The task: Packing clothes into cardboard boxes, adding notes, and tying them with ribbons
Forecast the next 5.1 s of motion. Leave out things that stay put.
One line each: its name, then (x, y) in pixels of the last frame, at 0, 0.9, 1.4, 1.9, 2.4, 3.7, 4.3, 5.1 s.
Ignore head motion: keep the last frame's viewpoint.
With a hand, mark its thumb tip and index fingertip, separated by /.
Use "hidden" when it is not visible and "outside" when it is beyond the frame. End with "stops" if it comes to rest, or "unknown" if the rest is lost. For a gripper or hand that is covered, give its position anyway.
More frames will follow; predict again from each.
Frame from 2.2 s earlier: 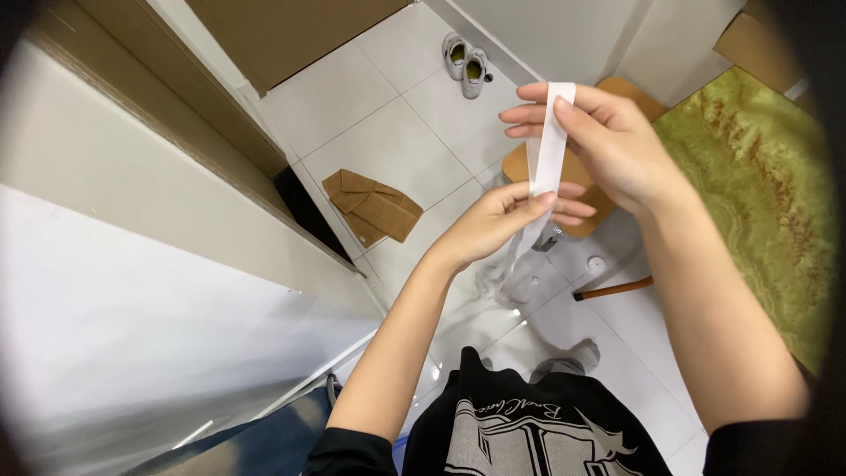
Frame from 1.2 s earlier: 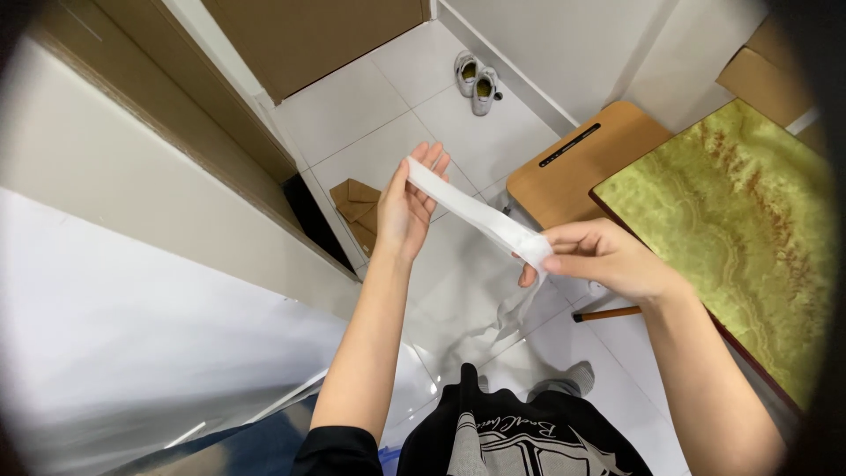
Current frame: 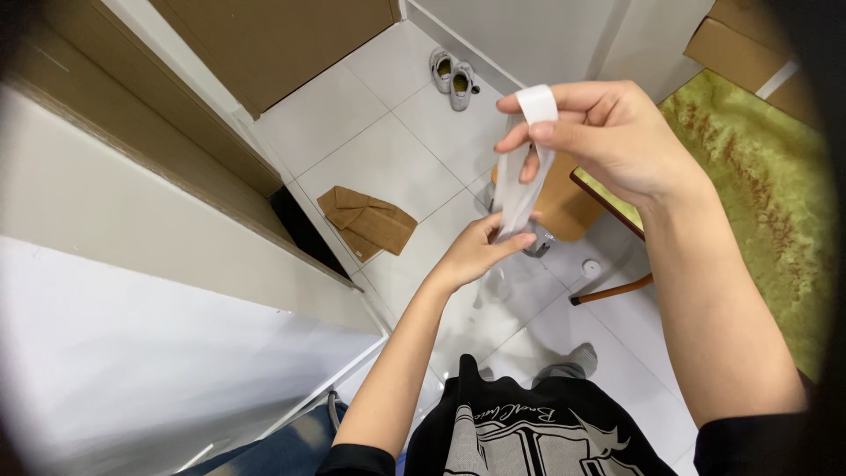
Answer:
white ribbon: (521, 169) (523, 193) (453, 220) (456, 239) (509, 198) outside outside outside
left hand: (532, 237)/(540, 217) (520, 254)/(537, 259) (434, 144)/(455, 137) (393, 176)/(410, 168) (463, 214)/(529, 219) outside/(816, 380) outside outside
right hand: (529, 132)/(509, 128) (540, 141)/(533, 130) (485, 241)/(471, 288) (501, 306)/(484, 299) (502, 176)/(481, 137) outside outside outside

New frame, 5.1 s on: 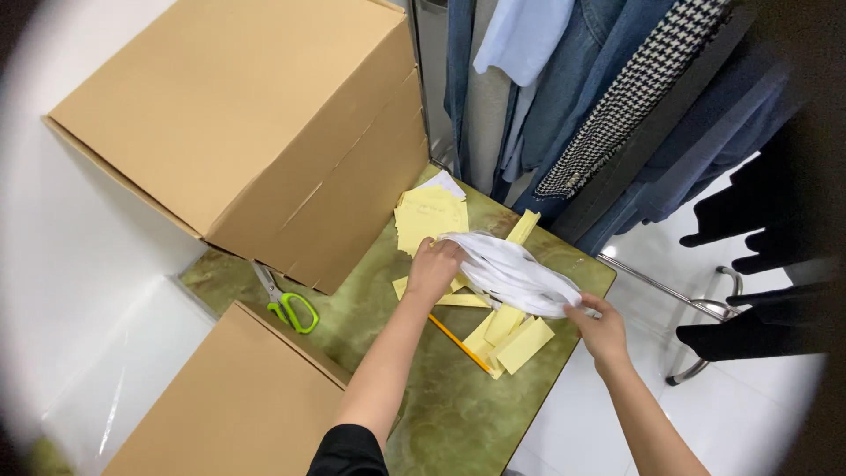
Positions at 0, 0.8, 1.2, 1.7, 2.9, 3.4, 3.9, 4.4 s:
white ribbon: (513, 271) (469, 317) (469, 317) (469, 317) hidden hidden hidden hidden
brown cardboard box with hinged lid: (231, 403) (231, 403) (257, 416) outside outside outside outside outside
left hand: (452, 260)/(459, 259) outside outside outside outside outside outside outside
right hand: (563, 308)/(576, 297) (384, 409)/(386, 373) (358, 364)/(360, 357) outside outside outside outside outside

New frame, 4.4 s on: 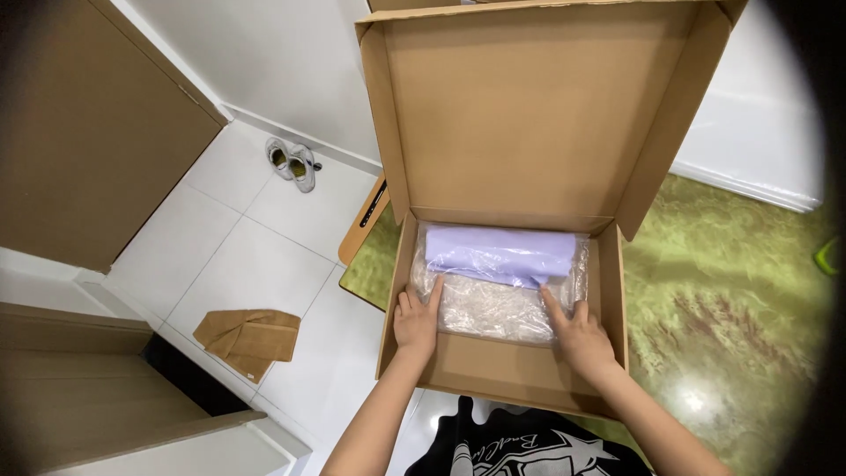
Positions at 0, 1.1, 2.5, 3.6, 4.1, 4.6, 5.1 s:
clear plastic bag: (500, 284) (513, 230) (476, 437) (481, 425) (476, 458) (489, 470) outside
lavender shorts: (500, 254) (506, 229) (459, 371) stops
left hand: (426, 315)/(438, 279) (422, 240)/(391, 219) outside (372, 468)/outside outside outside outside
right hand: (565, 337)/(546, 293) (628, 209)/(621, 187) outside outside outside outside (483, 470)/(490, 454)

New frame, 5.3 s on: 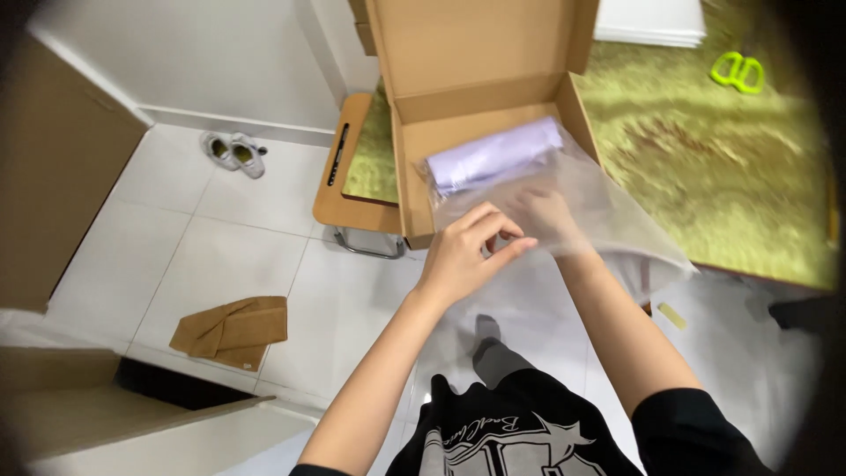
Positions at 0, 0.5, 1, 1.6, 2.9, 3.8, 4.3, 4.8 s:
clear plastic bag: (555, 212) (533, 232) (547, 208) (544, 153) (487, 172) (472, 179) stops
lavender shorts: (493, 155) (494, 153) (491, 108) (479, 65) (687, 159) (533, 264) (830, 347) outside
left hand: (527, 240)/(517, 237) (427, 160)/(427, 172) (419, 145)/(394, 162) (375, 125)/(387, 122) (326, 207)/(332, 195) (566, 268)/(503, 213) (639, 274)/(652, 278) outside
right hand: (518, 196)/(519, 194) (491, 161)/(491, 177) (492, 125)/(494, 134) (492, 98)/(501, 87) (701, 166)/(701, 153) (544, 265)/(554, 234) (775, 345)/(825, 291) outside

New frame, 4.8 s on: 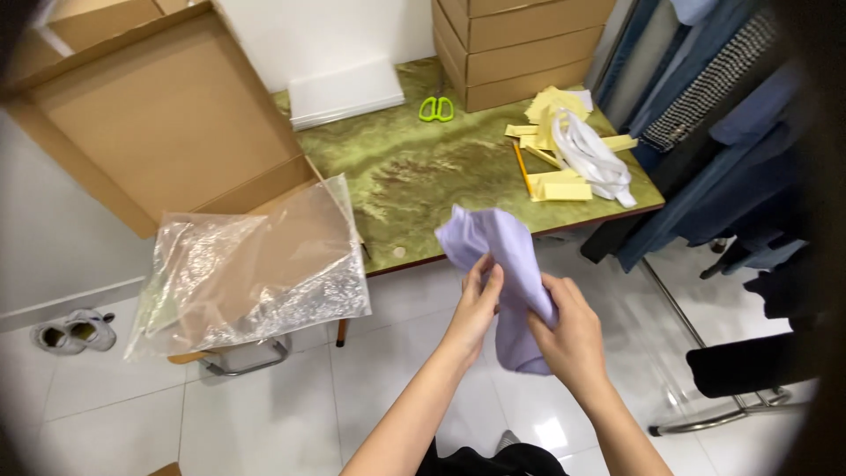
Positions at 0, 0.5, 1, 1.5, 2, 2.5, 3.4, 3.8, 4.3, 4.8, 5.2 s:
lavender shorts: (509, 278) (596, 281) (643, 279) (694, 277) (831, 287) outside outside outside outside outside outside
left hand: (497, 266)/(495, 251) (559, 240)/(553, 237) (651, 290)/(640, 240) (640, 207)/(596, 215) (798, 163)/(770, 165) outside outside outside outside outside outside
right hand: (537, 318)/(531, 280) (631, 296)/(619, 277) (663, 263)/(660, 244) (819, 272)/(817, 262) outside outside outside outside outside outside outside

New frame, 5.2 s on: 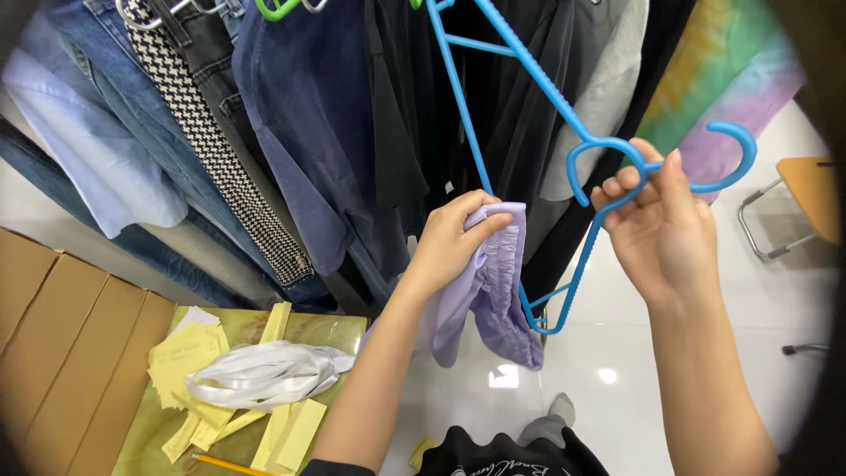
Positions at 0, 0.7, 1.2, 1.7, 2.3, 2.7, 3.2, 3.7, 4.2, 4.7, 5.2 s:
lavender shorts: (478, 291) (453, 274) (432, 272) (494, 267) (562, 303) (538, 309) (595, 319) (551, 218) (485, 60) (474, 45) (472, 45)
blue plastic hanger: (568, 165) (642, 165) (508, 213) (560, 218) (531, 250) (518, 251) (566, 204) outside outside outside outside
left hand: (507, 216)/(504, 221) (458, 189)/(457, 187) (406, 183)/(414, 180) (381, 206)/(394, 206) (441, 253)/(445, 248) (457, 253)/(457, 249) (507, 202)/(516, 186) (433, 177)/(430, 149) (453, 208)/(458, 181) (450, 221)/(457, 199) (439, 289)/(441, 271)
right hand: (675, 153)/(637, 147) (733, 173)/(713, 188) (560, 217)/(556, 235) (614, 196)/(618, 214) (555, 224)/(551, 221) (578, 265)/(569, 225) (684, 317)/(659, 291) (608, 206)/(575, 124) outside (469, 17)/outside (458, 256)/(446, 245)

